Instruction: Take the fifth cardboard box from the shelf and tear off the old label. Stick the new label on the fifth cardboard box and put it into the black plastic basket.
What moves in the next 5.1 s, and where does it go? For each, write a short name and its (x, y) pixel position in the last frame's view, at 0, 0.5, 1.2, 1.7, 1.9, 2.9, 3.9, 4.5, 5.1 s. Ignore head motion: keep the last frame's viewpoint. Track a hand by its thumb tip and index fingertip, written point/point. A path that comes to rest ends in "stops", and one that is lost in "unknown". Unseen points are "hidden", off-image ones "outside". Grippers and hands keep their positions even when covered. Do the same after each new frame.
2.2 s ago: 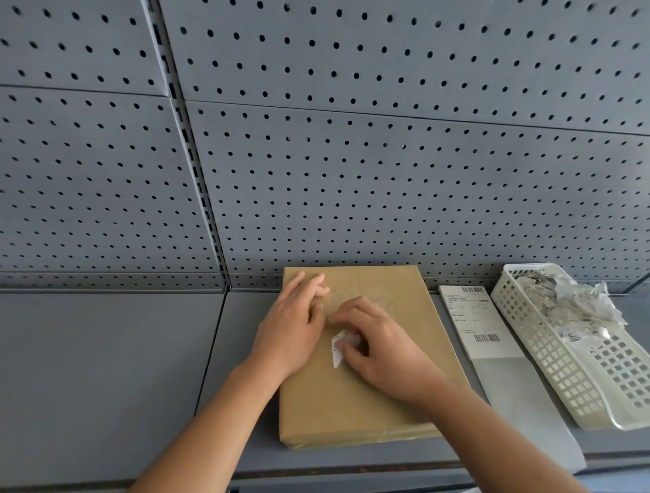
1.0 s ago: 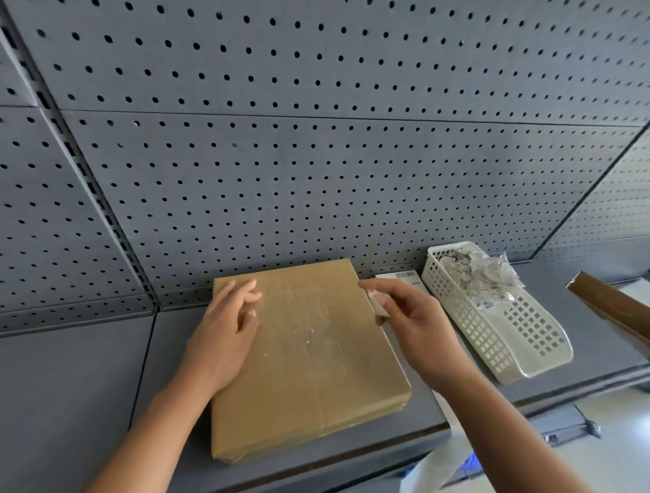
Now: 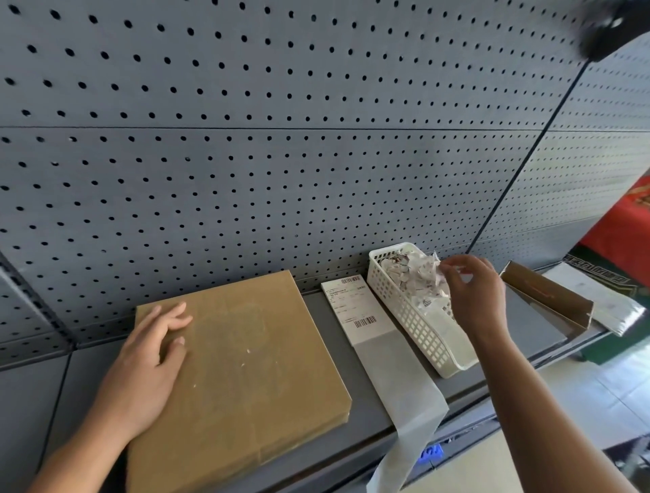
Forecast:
white shipping label with barcodes: (356, 309) (356, 309) (356, 309) (366, 299) (374, 293) (374, 285) (370, 290) (372, 288) (376, 285)
long white label backing strip: (401, 381) (401, 381) (401, 381) (429, 408) (425, 403) (405, 392) (398, 398) (399, 394) (392, 385)
left hand: (183, 336)/(195, 317) (183, 334)/(197, 317) (287, 325)/(299, 313) (370, 326)/(379, 325) (381, 312)/(371, 320) (376, 323)/(383, 325) (373, 319)/(375, 319) (369, 328)/(372, 329) (372, 323)/(375, 318)
right hand: (444, 266)/(442, 265) (440, 276)/(437, 273) (375, 362)/(380, 331) (389, 345)/(386, 341) (402, 334)/(396, 328) (388, 326)/(376, 313) (387, 316)/(379, 315) (400, 298)/(398, 302) (406, 298)/(403, 298)

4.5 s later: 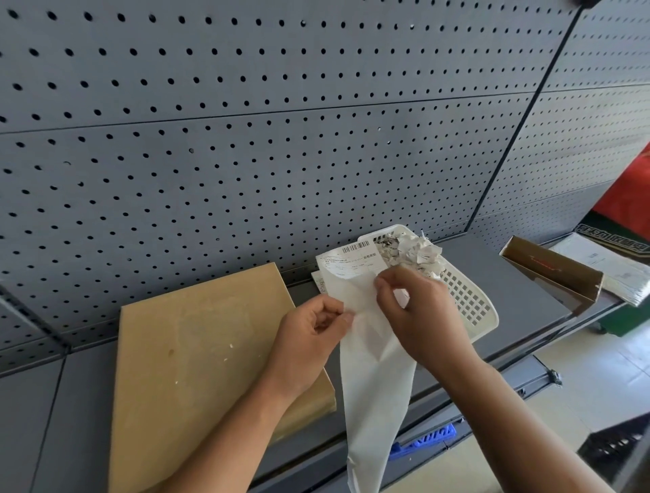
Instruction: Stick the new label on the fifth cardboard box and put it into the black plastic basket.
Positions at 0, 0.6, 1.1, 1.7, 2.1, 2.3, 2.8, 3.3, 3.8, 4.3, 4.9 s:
white shipping label with barcodes: (355, 274) (357, 271) (355, 275) (381, 281) (383, 289) (398, 275) (420, 242) (340, 288) (275, 292) (233, 313) (221, 334)
long white label backing strip: (376, 381) (369, 373) (371, 373) (379, 374) (370, 381) (376, 378) (391, 368) (371, 350) stops
left hand: (349, 315)/(352, 316) (352, 310)/(356, 305) (353, 301)/(350, 301) (348, 300)/(343, 299) (347, 306)/(342, 309) (347, 312)/(341, 317) (352, 316)/(332, 304) (294, 261)/(325, 291) (245, 288)/(258, 290) (191, 316)/(207, 313) (177, 338)/(189, 331)
right hand: (378, 283)/(377, 287) (381, 283)/(380, 283) (377, 287)/(373, 290) (400, 265)/(398, 269) (409, 261)/(405, 263) (434, 238)/(431, 242) (454, 214)/(452, 220) (355, 276)/(352, 279) (280, 327)/(271, 310) (264, 303)/(262, 319) (244, 313)/(250, 333)

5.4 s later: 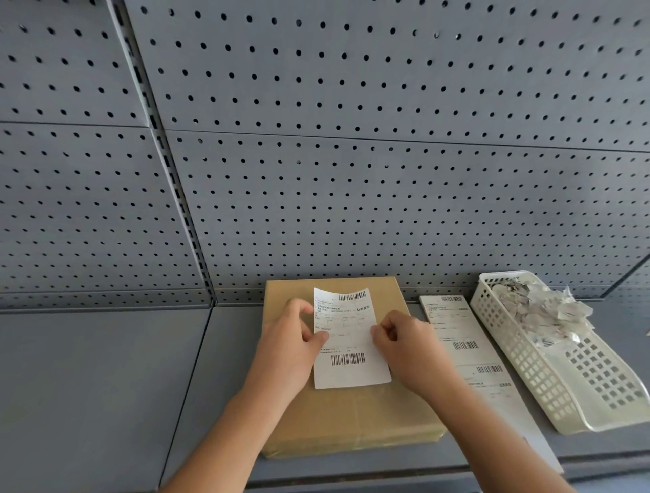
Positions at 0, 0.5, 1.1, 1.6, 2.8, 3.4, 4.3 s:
left hand: (325, 326)/(315, 308) (327, 331)/(312, 303) (330, 324)/(330, 287) (323, 321)/(312, 285) (338, 377)/(329, 339) (314, 384)/(282, 354) (290, 364)/(283, 325)
right hand: (377, 326)/(384, 341) (376, 335)/(387, 338) (344, 328)/(337, 306) (356, 325)/(358, 291) (349, 385)/(349, 337) (364, 408)/(384, 383) (399, 374)/(415, 348)

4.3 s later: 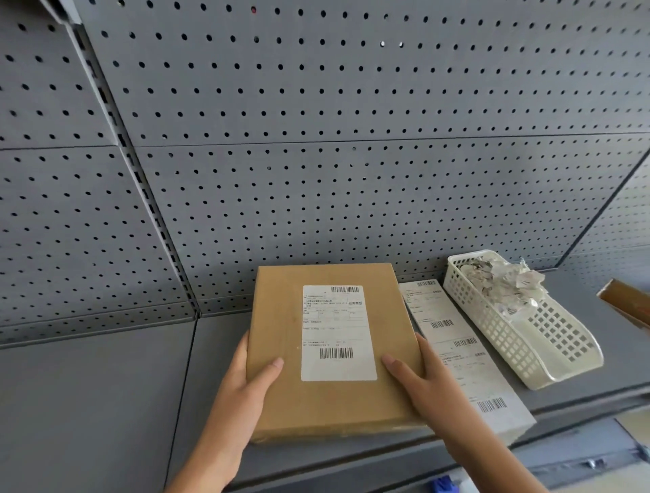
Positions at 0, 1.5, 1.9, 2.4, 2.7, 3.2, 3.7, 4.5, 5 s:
brown cardboard box: (333, 348) outside outside outside outside outside outside outside outside
white shipping label with barcodes: (337, 332) outside outside outside outside outside outside hidden hidden
left hand: (281, 358)/(271, 323) outside outside outside outside outside outside outside outside

